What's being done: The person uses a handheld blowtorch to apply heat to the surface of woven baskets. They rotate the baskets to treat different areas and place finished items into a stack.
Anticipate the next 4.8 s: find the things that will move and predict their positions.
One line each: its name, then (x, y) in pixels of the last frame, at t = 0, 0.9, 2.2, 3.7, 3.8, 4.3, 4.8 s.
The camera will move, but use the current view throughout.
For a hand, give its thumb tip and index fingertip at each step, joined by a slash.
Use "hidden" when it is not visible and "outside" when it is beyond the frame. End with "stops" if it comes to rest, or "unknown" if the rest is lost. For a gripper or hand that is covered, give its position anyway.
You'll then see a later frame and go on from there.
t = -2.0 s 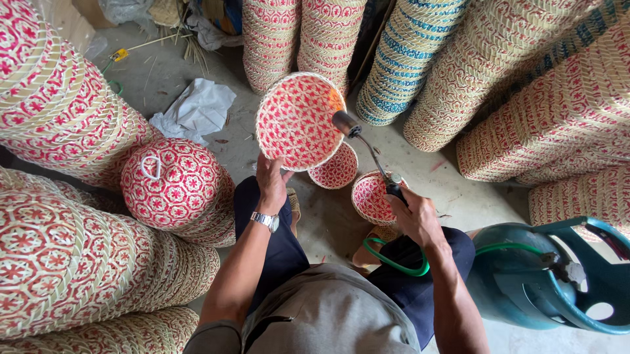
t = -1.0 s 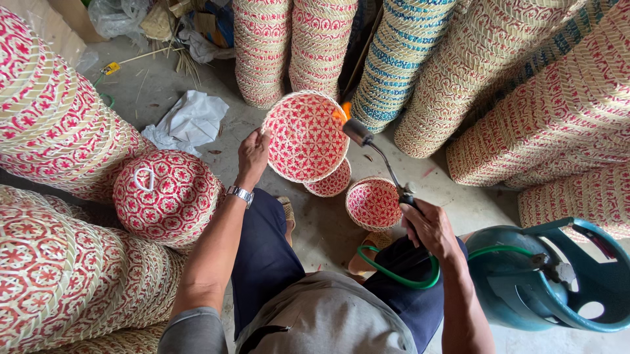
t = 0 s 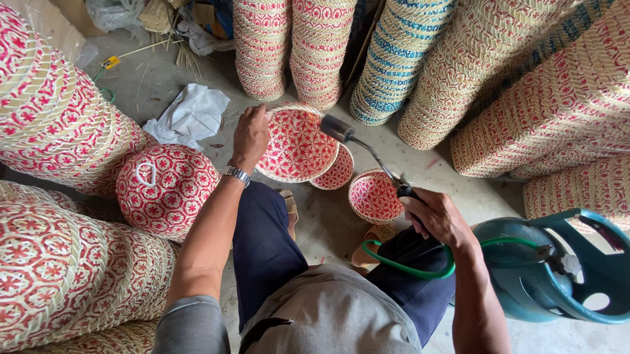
gas blowtorch with green hose: (378, 159) (355, 176) (417, 172) (389, 158) (383, 156) (379, 157) (387, 160)
red patterned woven basket: (297, 144) (316, 127) (287, 142) (168, 134) (150, 159) (162, 171) (163, 178)
left hand: (266, 118)/(264, 104) (292, 159)/(283, 150) (293, 142)/(288, 143) (138, 193)/(135, 178) (118, 210)/(119, 194) (139, 204)/(118, 220) (178, 175)/(100, 172)
right hand: (406, 200)/(411, 217) (379, 211)/(383, 214) (421, 215)/(417, 229) (400, 201)/(396, 213) (397, 203)/(393, 215) stops

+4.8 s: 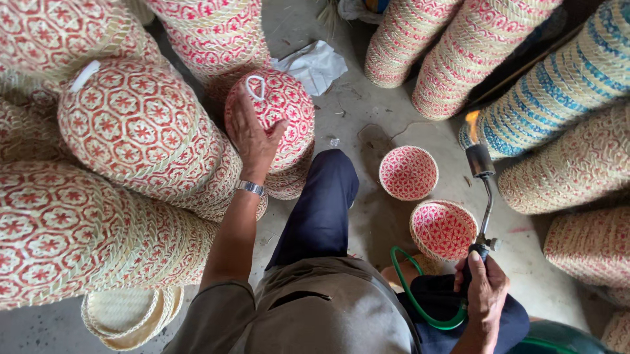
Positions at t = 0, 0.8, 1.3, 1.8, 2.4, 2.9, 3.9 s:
gas blowtorch with green hose: (489, 205) (514, 197) (506, 180) (510, 175) (495, 188) (428, 171) (478, 198)
red patterned woven basket: (408, 173) (408, 173) (405, 173) (390, 176) (407, 133) (423, 138) (398, 120)
left hand: (290, 119)/(238, 86) (405, 212)/(411, 196) (417, 176)/(433, 169) (398, 167)/(396, 162) (384, 148)/(382, 142) (389, 155)/(385, 141) (365, 140)/(359, 120)
right hand: (475, 253)/(462, 262) (497, 231)/(490, 238) (490, 211)/(484, 221) (493, 207)/(487, 215) (481, 225)/(472, 235) (426, 212)/(428, 216) (472, 243)/(466, 259)

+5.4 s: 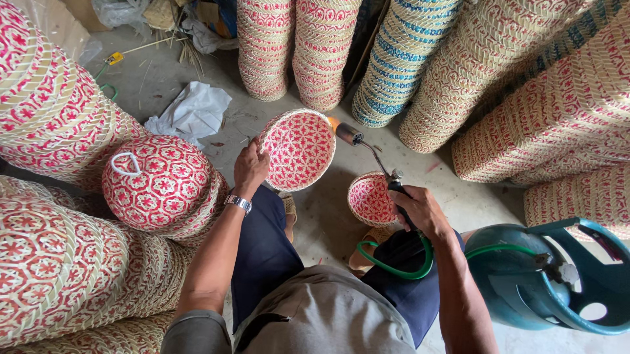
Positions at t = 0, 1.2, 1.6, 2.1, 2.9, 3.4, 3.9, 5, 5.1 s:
gas blowtorch with green hose: (377, 158) (395, 149) (420, 134) (396, 144) (352, 168) (342, 171) (347, 168) (357, 163) (374, 167)
red patterned woven basket: (296, 149) (341, 150) (363, 172) (354, 200) (335, 157) (326, 143) (305, 125) (304, 122) (293, 114)
left hand: (266, 151)/(256, 139) (324, 181)/(319, 174) (299, 171)/(290, 159) (339, 167)/(332, 142) (302, 166)/(300, 156) (298, 171)/(294, 155) (287, 163)/(277, 146) (282, 156)/(277, 146) (273, 150)/(264, 140)
right hand: (391, 189)/(393, 207) (372, 180)/(377, 188) (401, 177)/(411, 183) (392, 191)/(405, 192) (370, 203)/(377, 199) (358, 202)/(366, 199) (361, 205)/(370, 203) (370, 209)/(374, 205) (385, 216)/(387, 218)

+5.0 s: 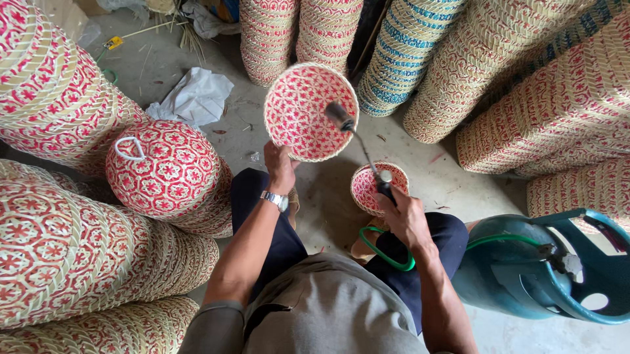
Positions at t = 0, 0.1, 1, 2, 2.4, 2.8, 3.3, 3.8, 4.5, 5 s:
gas blowtorch with green hose: (366, 153) (383, 158) (395, 162) (390, 148) (404, 161) (400, 160) (383, 162) (404, 148) (401, 151) (395, 150)
red patterned woven basket: (311, 112) (300, 104) (299, 110) (323, 128) (314, 126) (316, 137) (314, 122) (308, 129) (292, 104) (295, 105)
left hand: (289, 146)/(283, 136) (279, 139)/(270, 130) (260, 119)/(263, 113) (292, 116)/(287, 116) (294, 102)/(291, 89) (306, 104)/(308, 90) (308, 117)/(298, 100) (281, 114)/(283, 113) (237, 110)/(250, 99) (249, 115)/(262, 106)
right hand: (378, 200)/(382, 196) (393, 207)/(395, 210) (411, 200)/(411, 217) (402, 186)/(402, 201) (424, 207)/(424, 224) (421, 206)/(419, 222) (405, 203)/(407, 219) (425, 185)/(425, 199) (426, 194)/(423, 208) (415, 197)/(413, 212)

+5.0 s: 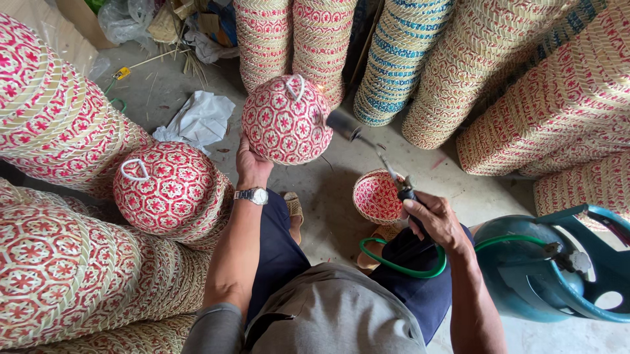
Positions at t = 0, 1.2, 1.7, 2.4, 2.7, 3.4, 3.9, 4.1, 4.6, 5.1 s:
gas blowtorch with green hose: (382, 157) (348, 165) (352, 152) (383, 155) (388, 156) (396, 156) (394, 136) (405, 137) (376, 147) (383, 148)
red patterned woven basket: (286, 120) (281, 120) (289, 120) (274, 119) (280, 126) (280, 127) (284, 117) (247, 104) (164, 169) (170, 174)
left hand: (242, 132)/(255, 123) (258, 139)/(258, 130) (263, 140)/(269, 143) (227, 130)/(238, 124) (231, 128)/(241, 126) (230, 134)/(244, 121) (239, 140)/(247, 128) (189, 159)/(194, 141) (114, 226)/(121, 207) (130, 167)/(95, 168)
right hand: (405, 201)/(404, 216) (377, 205)/(377, 210) (379, 190)/(380, 193) (414, 195)/(416, 209) (416, 191)/(419, 206) (423, 190)/(425, 206) (411, 180)/(408, 192) (420, 190)/(413, 192) (395, 193)/(390, 198) (400, 197)/(395, 201)

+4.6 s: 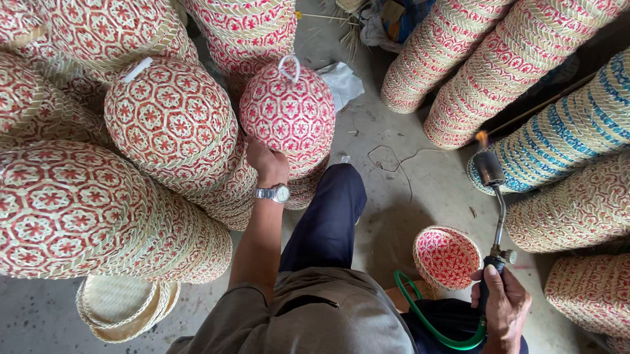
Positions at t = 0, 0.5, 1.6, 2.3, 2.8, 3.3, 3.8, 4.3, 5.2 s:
gas blowtorch with green hose: (502, 214) (509, 220) (523, 233) (544, 222) (523, 210) (526, 213) (533, 228) (508, 226) (502, 234)
red patterned woven basket: (287, 111) (291, 118) (292, 122) (278, 121) stops
red patterned woven basket: (447, 257) (447, 257) (447, 257) (447, 257) (437, 250) (427, 230) (426, 190) (425, 118) (429, 106)
left hand: (247, 132)/(258, 121) (291, 96)/(269, 82) (310, 102)/(300, 89) (427, 265)/(433, 261) (416, 271)/(417, 272) (418, 228)/(417, 224) (399, 176)/(393, 186) (375, 105)/(388, 100) (374, 100)/(393, 95)
right hand: (492, 268)/(480, 268) (496, 274)/(485, 274) (505, 275)/(490, 282) (521, 254)/(513, 258) (509, 247)/(505, 247) (509, 250)/(504, 252) (511, 267)/(496, 276) (503, 286)/(494, 295) (496, 295)/(488, 306)

